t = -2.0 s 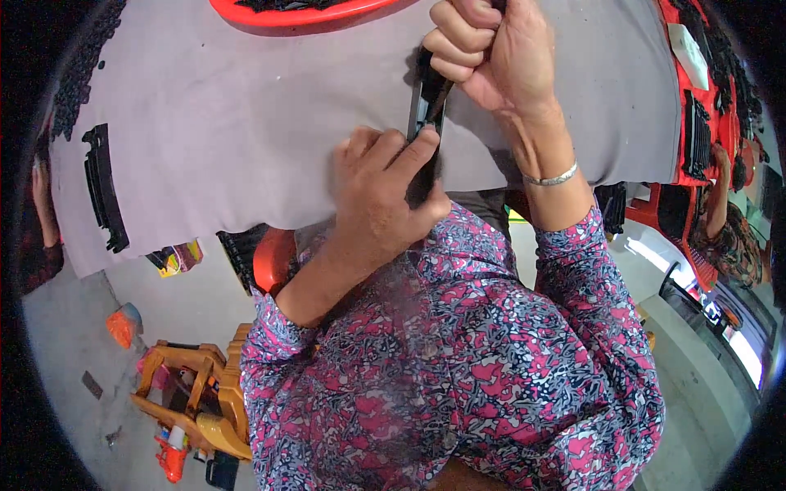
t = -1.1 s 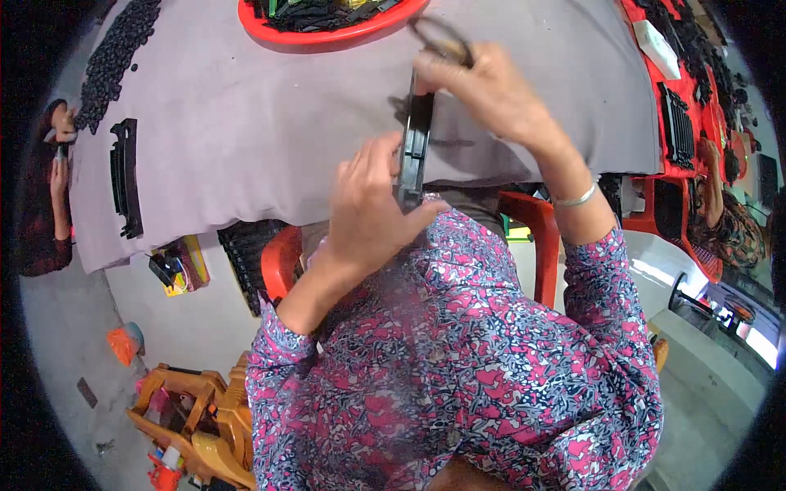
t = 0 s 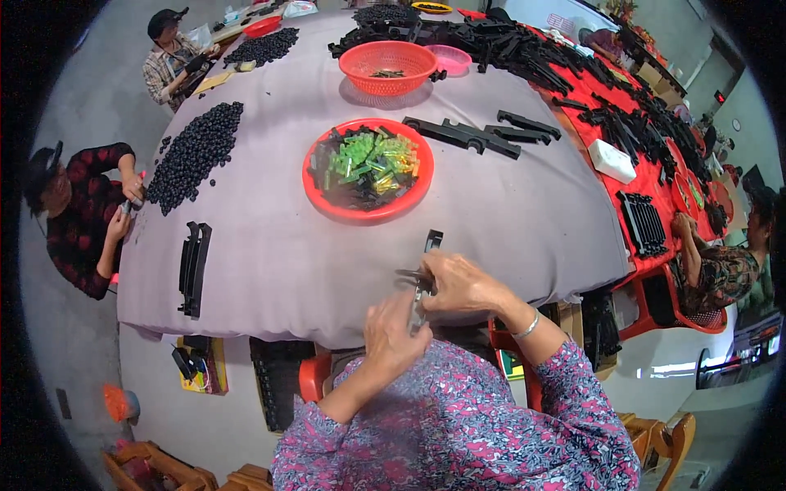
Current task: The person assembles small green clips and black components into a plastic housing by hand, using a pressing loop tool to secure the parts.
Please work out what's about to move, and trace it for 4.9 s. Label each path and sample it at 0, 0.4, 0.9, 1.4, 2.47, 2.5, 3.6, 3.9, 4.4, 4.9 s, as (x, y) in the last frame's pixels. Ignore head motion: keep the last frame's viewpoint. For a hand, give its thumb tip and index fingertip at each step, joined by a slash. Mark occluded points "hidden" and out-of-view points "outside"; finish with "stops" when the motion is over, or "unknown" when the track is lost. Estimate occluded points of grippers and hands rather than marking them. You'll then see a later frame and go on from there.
long black plastic housing: (425, 282) (425, 278) (425, 279) (400, 289) (192, 262) stops
metal loop pressing tool: (442, 281) (440, 283) (436, 282) (478, 237) (499, 246) (499, 246) (498, 251) (500, 252) (498, 249) (493, 253)
left hand: (424, 325)/(412, 291) (426, 326)/(413, 293) (426, 326)/(413, 295) (388, 319)/(377, 295) (196, 268)/(159, 301) (193, 266)/(161, 301) (296, 281)/(293, 264) (302, 284)/(298, 266) (302, 283)/(300, 266) (302, 289)/(300, 270)
right hand: (425, 298)/(431, 276) (421, 299)/(423, 274) (419, 296)/(418, 276) (464, 232)/(470, 240) (490, 229)/(505, 234) (490, 229)/(505, 234) (482, 240)/(490, 240) (482, 243)/(490, 241) (482, 246)/(493, 242) (478, 161)/(488, 147)

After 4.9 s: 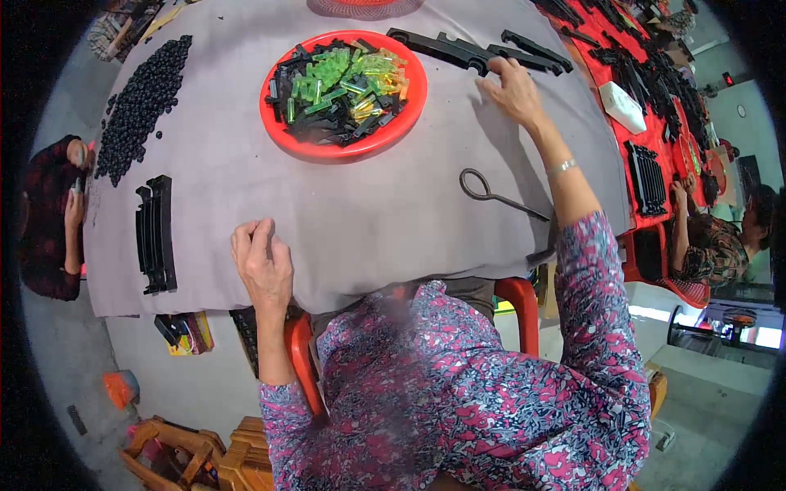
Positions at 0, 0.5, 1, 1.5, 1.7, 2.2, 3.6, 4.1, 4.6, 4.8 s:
long black plastic housing: (440, 50) (454, 59) (384, 228) (385, 235) (384, 233) (398, 236) (390, 229) (389, 238) stops
small translucent green clip: hidden hidden hidden hidden hidden hidden (427, 210) (413, 188) (420, 226) (399, 238)
left hand: (273, 243)/(268, 221) (275, 242)/(270, 221) (351, 246)/(305, 193) (376, 246)/(369, 221) (375, 243)/(367, 218) (378, 254)/(374, 228) (373, 274)/(352, 227) (388, 272)/(378, 228) (381, 253)/(373, 236) (388, 257)/(381, 239)
right hand: (476, 84)/(488, 69) (482, 86)/(494, 87) (453, 219)/(453, 214) (403, 99)/(407, 94) (378, 78)/(390, 73) (388, 83)/(394, 89) (444, 204)/(438, 203) (422, 178)/(417, 183) (435, 220)/(437, 214) (418, 234)/(421, 225)

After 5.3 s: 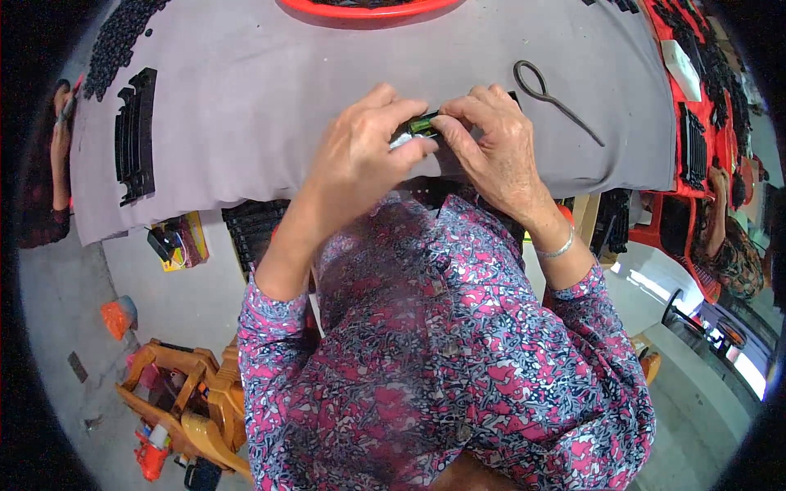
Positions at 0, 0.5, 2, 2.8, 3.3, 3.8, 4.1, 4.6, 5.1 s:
small translucent green clip: (421, 125) hidden hidden (432, 112) stops
small flat black component: hidden hidden hidden hidden hidden hidden (438, 97) (422, 126) (453, 153)
left hand: (420, 140)/(420, 116) (417, 128)/(420, 113) (393, 154)/(402, 123) (386, 124)/(372, 86) (277, 102)/(310, 124) (290, 99)/(307, 128) (391, 100)/(375, 67) (401, 118)/(392, 86) (433, 165)/(426, 133)
right hand: (440, 124)/(446, 118) (440, 120)/(449, 117) (427, 152)/(414, 137) (513, 15)/(509, 11) outside outside (443, 123)/(423, 76) (440, 138)/(436, 111) (467, 149)/(471, 156)

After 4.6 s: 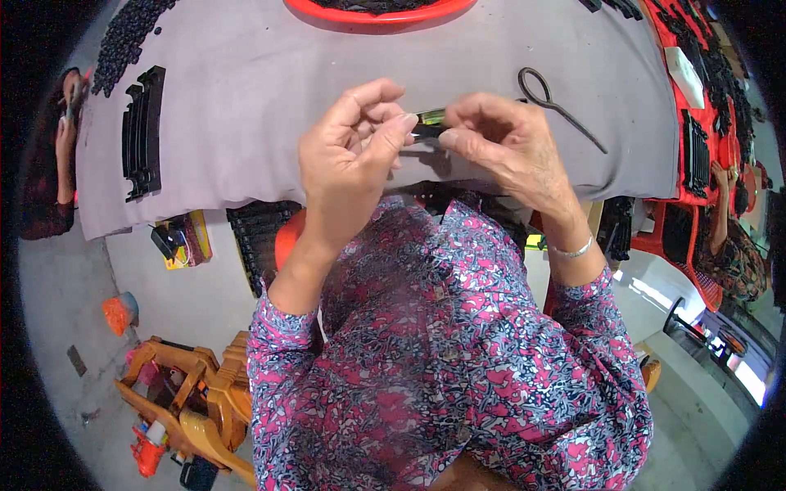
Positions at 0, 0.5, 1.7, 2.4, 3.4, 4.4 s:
long black plastic housing: (432, 124) (432, 124) (433, 125) (430, 127) (446, 126) (450, 124)
small flat black component: (429, 131) (458, 159) (445, 119) (444, 122) (451, 122) (451, 123)
left hand: (408, 123)/(399, 91) (438, 170)/(432, 138) (418, 147)/(416, 121) (417, 150)/(417, 115) (402, 152)/(430, 132) (408, 158)/(434, 134)
right hand: (445, 143)/(442, 116) (472, 154)/(476, 162) (469, 113)/(475, 131) (468, 114)/(479, 126) (474, 116)/(480, 124) (461, 146)/(468, 121)

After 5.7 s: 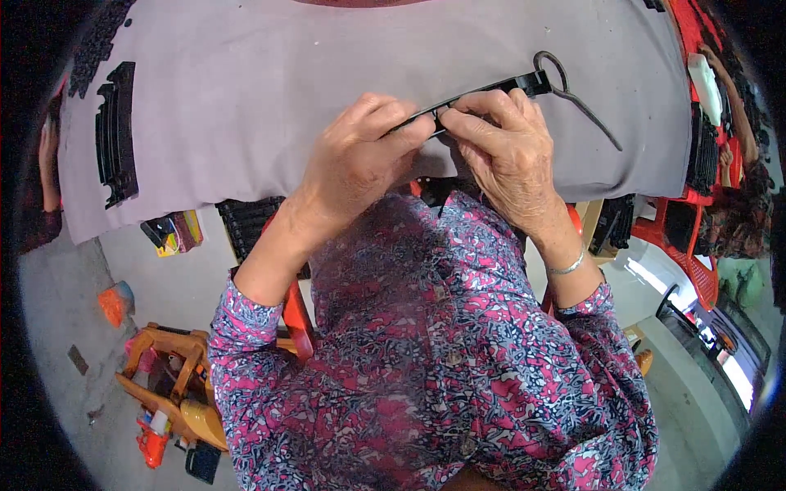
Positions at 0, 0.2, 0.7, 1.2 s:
long black plastic housing: (457, 110) (458, 109) (460, 110) (473, 103)
left hand: (410, 145)/(433, 122) (410, 143)/(432, 121) (408, 155)/(421, 126) (446, 134)/(463, 110)
right hand: (459, 136)/(448, 122) (460, 136)/(450, 121) (560, 94)/(564, 75) (547, 83)/(560, 67)

